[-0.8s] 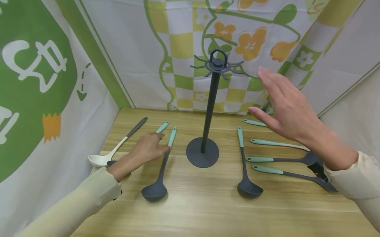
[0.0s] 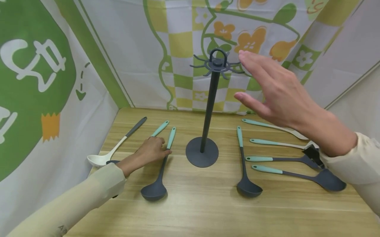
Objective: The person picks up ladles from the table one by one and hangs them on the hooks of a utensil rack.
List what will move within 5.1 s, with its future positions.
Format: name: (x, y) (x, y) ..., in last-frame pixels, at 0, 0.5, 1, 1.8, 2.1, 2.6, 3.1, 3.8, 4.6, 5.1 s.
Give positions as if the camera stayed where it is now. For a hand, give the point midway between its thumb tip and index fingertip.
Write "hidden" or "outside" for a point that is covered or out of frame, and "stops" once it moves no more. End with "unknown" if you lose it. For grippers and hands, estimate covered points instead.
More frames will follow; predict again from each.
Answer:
right hand: (232, 76) (223, 73) (220, 73) stops

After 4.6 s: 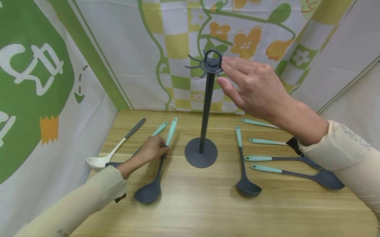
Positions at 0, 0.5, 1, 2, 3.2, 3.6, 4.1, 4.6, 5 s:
dark ladle with mint handle: (160, 166) (159, 163) (158, 155) (151, 144) (155, 130) (158, 126) (165, 125) (170, 125) (174, 124)
left hand: (164, 149) (163, 146) (162, 140) (154, 132) (159, 121) (161, 117) (168, 114) (174, 115) (178, 115)

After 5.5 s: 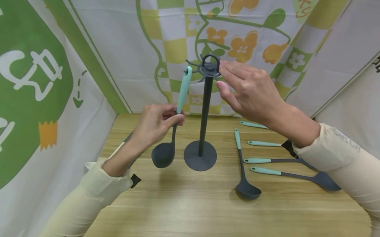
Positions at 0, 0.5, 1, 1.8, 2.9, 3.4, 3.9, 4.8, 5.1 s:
dark ladle with mint handle: (175, 127) (179, 127) (184, 126) (191, 124) (194, 121) (197, 120) stops
left hand: (180, 118) (183, 117) (187, 116) (193, 115) (191, 115) (183, 115) (170, 115) (152, 116) (150, 117)

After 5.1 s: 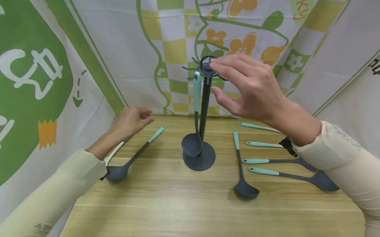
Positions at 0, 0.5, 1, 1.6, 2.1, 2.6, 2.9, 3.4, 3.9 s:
left hand: (149, 117) (147, 122) (147, 126) (145, 135) (145, 136) (143, 140) stops
right hand: (207, 77) (193, 81) stops

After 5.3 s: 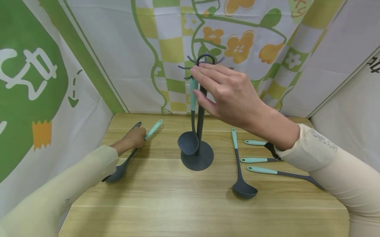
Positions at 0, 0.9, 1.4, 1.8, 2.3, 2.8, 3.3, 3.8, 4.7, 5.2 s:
dark serving spoon with mint handle: (134, 151) (129, 149) (128, 145) (133, 140) (136, 137) (142, 132) (148, 128) (157, 125) (162, 125) (165, 125)
left hand: (139, 141) (137, 137) (135, 132) (139, 128) (141, 125) (146, 120) (152, 118) (160, 116) (166, 116) (169, 115)
right hand: (187, 82) (189, 83) (190, 82) (191, 82) (192, 83) (193, 83) stops

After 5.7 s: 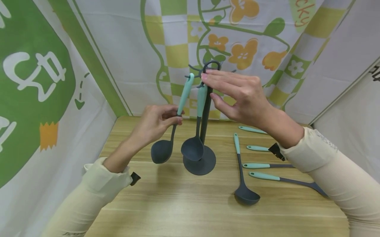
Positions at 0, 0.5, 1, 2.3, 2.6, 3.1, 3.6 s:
dark serving spoon with mint handle: (175, 126) (179, 125) (181, 123) (187, 123) stops
left hand: (178, 118) (183, 116) (185, 116) (188, 118) (186, 118) (174, 116) (147, 112)
right hand: (202, 87) (202, 87) (202, 87) (201, 89) (199, 89) (195, 86) (191, 89)

